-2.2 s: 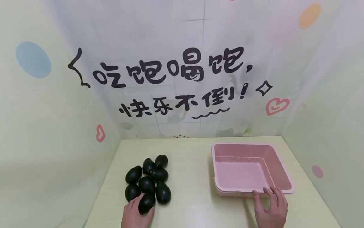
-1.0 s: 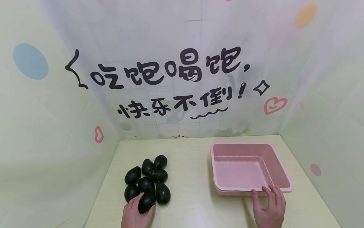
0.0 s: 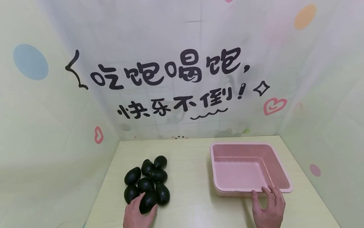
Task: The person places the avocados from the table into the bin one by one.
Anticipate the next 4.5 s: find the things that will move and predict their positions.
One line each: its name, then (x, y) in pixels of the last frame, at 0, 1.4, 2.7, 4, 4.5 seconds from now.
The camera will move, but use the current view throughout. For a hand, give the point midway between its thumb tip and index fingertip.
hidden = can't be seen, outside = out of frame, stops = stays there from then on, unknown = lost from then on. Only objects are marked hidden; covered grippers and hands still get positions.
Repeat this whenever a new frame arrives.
dark green avocado: (148, 202) (150, 200) (152, 196) (154, 193) (155, 192)
left hand: (146, 199) (149, 197) (151, 193) (152, 190) (154, 189)

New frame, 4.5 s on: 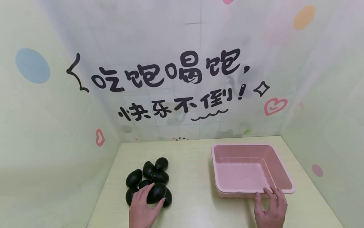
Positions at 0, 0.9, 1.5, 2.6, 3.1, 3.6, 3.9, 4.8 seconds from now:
dark green avocado: (156, 193) (159, 188) (159, 185) (161, 181) (165, 179) (167, 179) (169, 178) (172, 178)
left hand: (155, 191) (158, 186) (157, 183) (160, 178) (164, 177) (166, 177) (167, 177) (171, 176)

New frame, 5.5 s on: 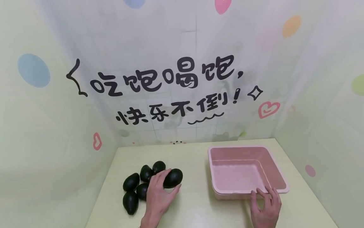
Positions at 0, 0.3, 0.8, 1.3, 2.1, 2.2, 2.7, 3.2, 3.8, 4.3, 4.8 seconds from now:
dark green avocado: (172, 179) (174, 177) (176, 176) (179, 176) (183, 176) (183, 175) (187, 176) (192, 177) (196, 177) (199, 175) (203, 174)
left hand: (171, 176) (172, 176) (175, 175) (178, 174) (181, 175) (182, 175) (186, 175) (191, 177) (194, 176) (197, 175) (201, 174)

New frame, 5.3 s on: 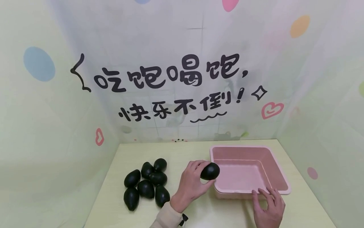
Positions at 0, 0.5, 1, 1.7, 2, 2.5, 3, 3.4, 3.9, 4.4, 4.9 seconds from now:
dark green avocado: (209, 172) (213, 171) (218, 170) (222, 170) (225, 172) (228, 172) (230, 171) (233, 172) (231, 180) (226, 184) (226, 184)
left hand: (208, 171) (212, 170) (216, 170) (220, 170) (223, 172) (226, 172) (228, 171) (230, 171) (231, 171) (228, 170) (225, 169)

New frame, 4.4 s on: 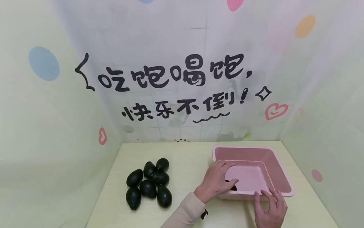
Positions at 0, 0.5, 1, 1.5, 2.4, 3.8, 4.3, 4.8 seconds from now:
left hand: (231, 171) (228, 170) (220, 168) (215, 170) (202, 173) (189, 176) (187, 177) (182, 177)

